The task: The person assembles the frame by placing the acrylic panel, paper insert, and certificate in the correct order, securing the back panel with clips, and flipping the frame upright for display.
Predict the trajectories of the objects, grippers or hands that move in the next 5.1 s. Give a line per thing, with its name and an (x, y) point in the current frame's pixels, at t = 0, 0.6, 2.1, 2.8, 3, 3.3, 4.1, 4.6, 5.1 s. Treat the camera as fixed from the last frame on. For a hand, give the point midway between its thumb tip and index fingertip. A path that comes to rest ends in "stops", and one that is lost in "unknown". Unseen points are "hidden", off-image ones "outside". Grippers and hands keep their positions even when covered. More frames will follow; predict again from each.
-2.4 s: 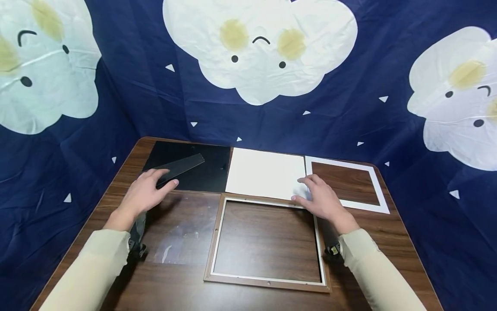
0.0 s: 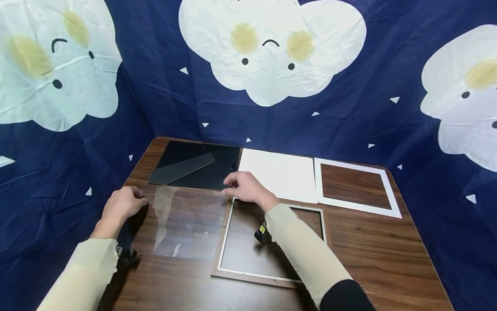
clear acrylic panel: (182, 220) (182, 220) (165, 219) (164, 221) (164, 221) (164, 220) (161, 220) stops
left hand: (136, 199) (132, 203) (114, 209) (116, 208) (112, 204) (109, 206) (107, 206) (106, 206) (103, 209)
right hand: (217, 188) (213, 192) (205, 190) (203, 191) (204, 190) (204, 189) (210, 195) (211, 194) (206, 193)

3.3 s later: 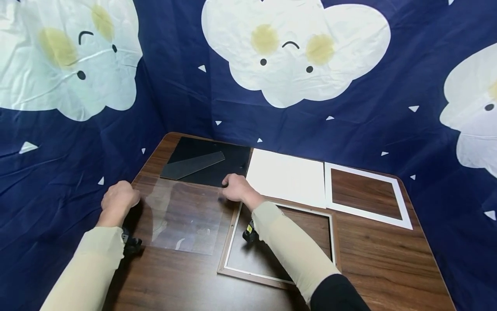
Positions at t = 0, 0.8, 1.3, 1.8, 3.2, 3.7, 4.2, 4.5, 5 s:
clear acrylic panel: (176, 214) (174, 214) (174, 214) (173, 216) (177, 211) (178, 207) (184, 206) (188, 204) (204, 202)
left hand: (121, 197) (119, 197) (118, 197) (115, 200) (118, 195) (118, 190) (126, 187) (134, 188) (152, 185)
right hand: (214, 187) (219, 192) (220, 192) (216, 190) (220, 182) (221, 179) (228, 178) (234, 176) (252, 176)

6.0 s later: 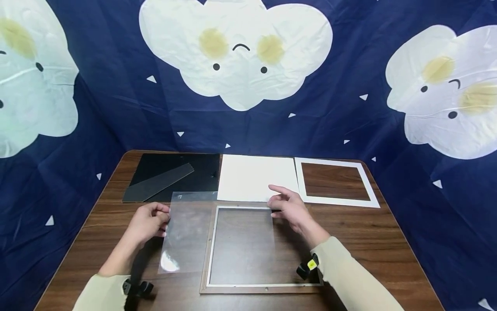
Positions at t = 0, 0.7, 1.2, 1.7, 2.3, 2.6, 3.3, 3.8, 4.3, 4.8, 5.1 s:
clear acrylic panel: (221, 230) (241, 232) (255, 238) (263, 243) stops
left hand: (161, 215) (182, 214) (195, 222) (204, 225) (207, 226) (206, 227) (210, 228) (207, 226) (205, 226) (223, 202) (247, 196)
right hand: (262, 195) (283, 201) (295, 209) (301, 213) (301, 215) (301, 215) (301, 218) (302, 215) (302, 214) (308, 209) (316, 201)

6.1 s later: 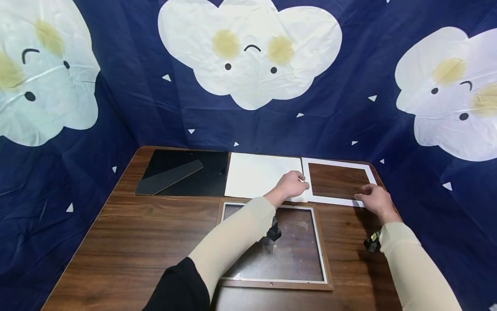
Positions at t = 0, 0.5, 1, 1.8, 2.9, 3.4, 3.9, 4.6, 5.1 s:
right hand: (355, 192) (368, 195) (369, 196) (373, 200) (373, 197) (374, 196) (377, 198) (374, 200) (374, 203)

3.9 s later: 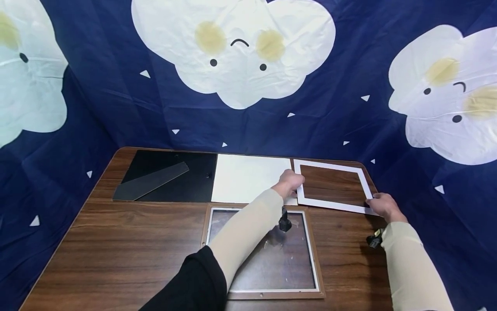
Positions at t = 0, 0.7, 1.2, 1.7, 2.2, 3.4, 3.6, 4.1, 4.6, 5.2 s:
white paper mat border: (334, 186) (333, 186) (332, 186) (330, 184) (324, 182) (293, 184) (288, 186) (275, 195) (267, 208) (260, 221)
left hand: (292, 179) (289, 184) (285, 183) (282, 178) (275, 176) (239, 181) (233, 183) (219, 191) (208, 204) (200, 221)
right hand: (368, 199) (365, 202) (366, 204) (363, 203) (358, 200) (330, 198) (326, 198) (316, 202) (309, 214) (305, 227)

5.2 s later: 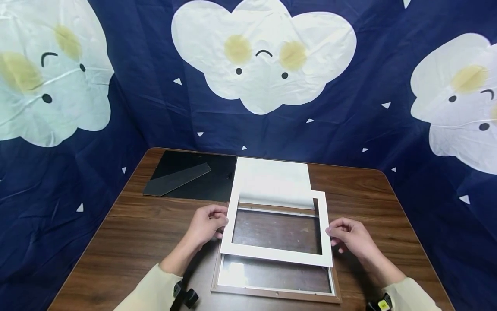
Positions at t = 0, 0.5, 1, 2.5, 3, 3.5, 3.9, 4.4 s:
white paper mat border: (277, 222) (276, 235) (276, 244) stops
left hand: (221, 217) (218, 229) (219, 234) (218, 234) (217, 234) (218, 231) (218, 217) (221, 198)
right hand: (322, 231) (322, 241) (322, 249) (320, 248) (320, 247) (320, 243) (320, 232) (318, 215)

